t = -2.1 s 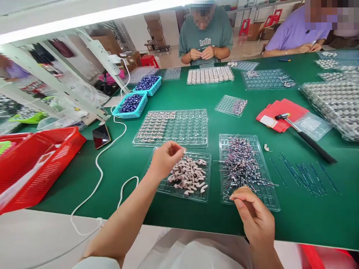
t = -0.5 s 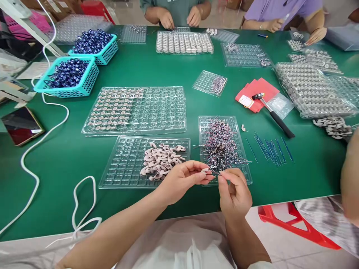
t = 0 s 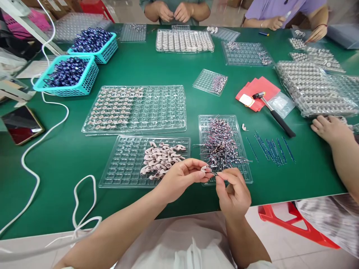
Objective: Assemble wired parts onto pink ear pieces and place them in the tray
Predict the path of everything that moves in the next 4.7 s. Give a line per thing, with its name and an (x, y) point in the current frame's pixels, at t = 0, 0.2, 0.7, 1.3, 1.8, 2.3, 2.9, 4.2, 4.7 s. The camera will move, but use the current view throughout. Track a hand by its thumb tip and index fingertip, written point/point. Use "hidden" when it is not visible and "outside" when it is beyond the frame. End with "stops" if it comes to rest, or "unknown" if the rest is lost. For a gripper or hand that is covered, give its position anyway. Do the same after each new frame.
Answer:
pink ear piece: (205, 170) (205, 170) (206, 171) (206, 169) (207, 171) (207, 172) (208, 173) stops
left hand: (210, 173)/(208, 169) (210, 173)/(208, 168) (208, 172)/(209, 168) (207, 172)/(209, 167) (204, 174)/(211, 170) (202, 173)/(212, 170) (203, 175)/(209, 173) (203, 177)/(213, 179) (204, 176)/(212, 177)
right hand: (218, 179)/(218, 176) (218, 179)/(216, 176) (219, 176)/(217, 175) (218, 176)/(216, 175) (214, 175)/(211, 172) (213, 176)/(208, 170) (215, 179)/(213, 176) stops

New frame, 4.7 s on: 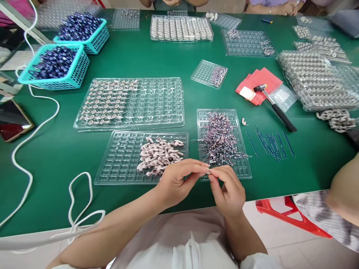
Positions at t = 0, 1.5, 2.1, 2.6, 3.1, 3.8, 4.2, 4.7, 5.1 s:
left hand: (202, 172)/(211, 173) (123, 103)/(117, 99) (197, 162)/(203, 156) (203, 164)/(204, 158) (201, 160)/(201, 158) (194, 161)/(203, 163) (203, 171)/(202, 169) (201, 168)/(203, 170) (202, 172)/(207, 171)

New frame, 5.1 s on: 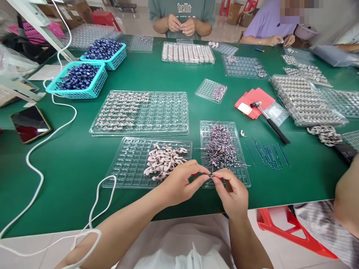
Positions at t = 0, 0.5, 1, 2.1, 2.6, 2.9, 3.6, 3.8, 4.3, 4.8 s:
small wired part: (211, 176) (209, 177) (209, 179) (211, 183) (211, 180) (209, 183) (211, 184) (212, 184) (217, 181) (215, 175)
left hand: (206, 176)/(210, 176) (206, 177)/(207, 181) (208, 177)/(206, 182) (210, 179)/(204, 187) (207, 176)/(206, 180) (210, 180)/(203, 191) (210, 179)/(202, 191) (209, 179)/(203, 192) (202, 170)/(210, 176) (207, 174)/(207, 166)
right hand: (215, 179)/(213, 178) (213, 182)/(210, 180) (212, 183)/(210, 181) (218, 185)/(216, 185) (217, 184)/(215, 184) (213, 186)/(210, 186) (217, 186)/(214, 187) (218, 186)/(215, 187) (225, 184)/(225, 184) (221, 180)/(221, 178)

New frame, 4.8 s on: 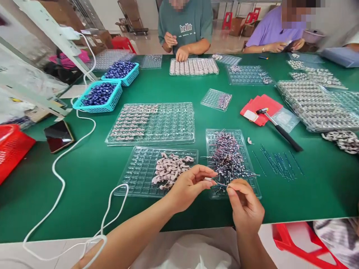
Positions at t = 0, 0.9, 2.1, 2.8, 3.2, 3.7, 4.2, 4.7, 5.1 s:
pink ear piece: (208, 179) (210, 180) (213, 182) (214, 184) (214, 185) stops
left hand: (214, 184)/(214, 175) (214, 184)/(213, 182) (214, 184)/(215, 182) (215, 186)/(219, 183) (216, 187)/(220, 184) stops
right hand: (229, 191)/(229, 189) (226, 190)/(225, 188) (222, 189)/(220, 185) (221, 190)/(217, 185) (219, 194)/(221, 186) (223, 192)/(221, 188) stops

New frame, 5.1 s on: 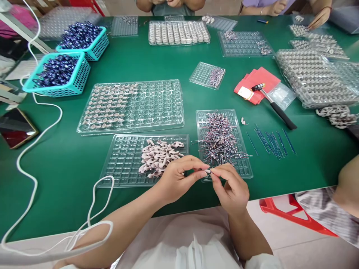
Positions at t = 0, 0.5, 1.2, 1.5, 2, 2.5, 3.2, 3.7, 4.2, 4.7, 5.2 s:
pink ear piece: (207, 171) (206, 171) (207, 173) (207, 174) (208, 174) (208, 174) (208, 175) (207, 171) (153, 154) (117, 116) hidden
left hand: (206, 173)/(210, 170) (205, 173)/(210, 170) (206, 174)/(211, 172) (205, 174)/(212, 173) (205, 174)/(212, 172) (204, 173)/(212, 173) (206, 175)/(212, 174) (206, 173)/(210, 169) (156, 153)/(158, 145) (124, 117)/(119, 120) (138, 120)/(137, 123)
right hand: (213, 176)/(211, 172) (213, 177)/(212, 172) (214, 177)/(211, 173) (214, 177)/(212, 175) (215, 177)/(212, 175) (213, 177)/(210, 174) (213, 179)/(211, 175) (219, 176)/(217, 171) (219, 177)/(217, 172) (224, 178)/(222, 174) (221, 171)/(215, 169)

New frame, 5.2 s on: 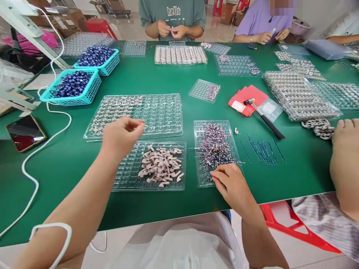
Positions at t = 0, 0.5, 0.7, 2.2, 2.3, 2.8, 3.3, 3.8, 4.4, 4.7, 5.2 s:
small wired part: hidden (211, 177) (207, 180) (200, 180) (200, 180) (203, 179) (207, 178) (206, 176) stops
left hand: (142, 128)/(141, 131) (187, 179)/(196, 183) (200, 176)/(200, 182) (198, 179)/(193, 184) (199, 179)/(193, 184) (196, 175)/(195, 184) (193, 173)/(190, 178) (192, 172)/(199, 165) (195, 168)/(199, 168) (197, 166)/(199, 169) (195, 164)/(197, 173)
right hand: (216, 177)/(210, 175) (216, 176)/(212, 178) (212, 185)/(206, 185) (205, 183)/(200, 180) (205, 183)/(201, 181) (209, 181)/(208, 181) (213, 179)/(211, 179) stops

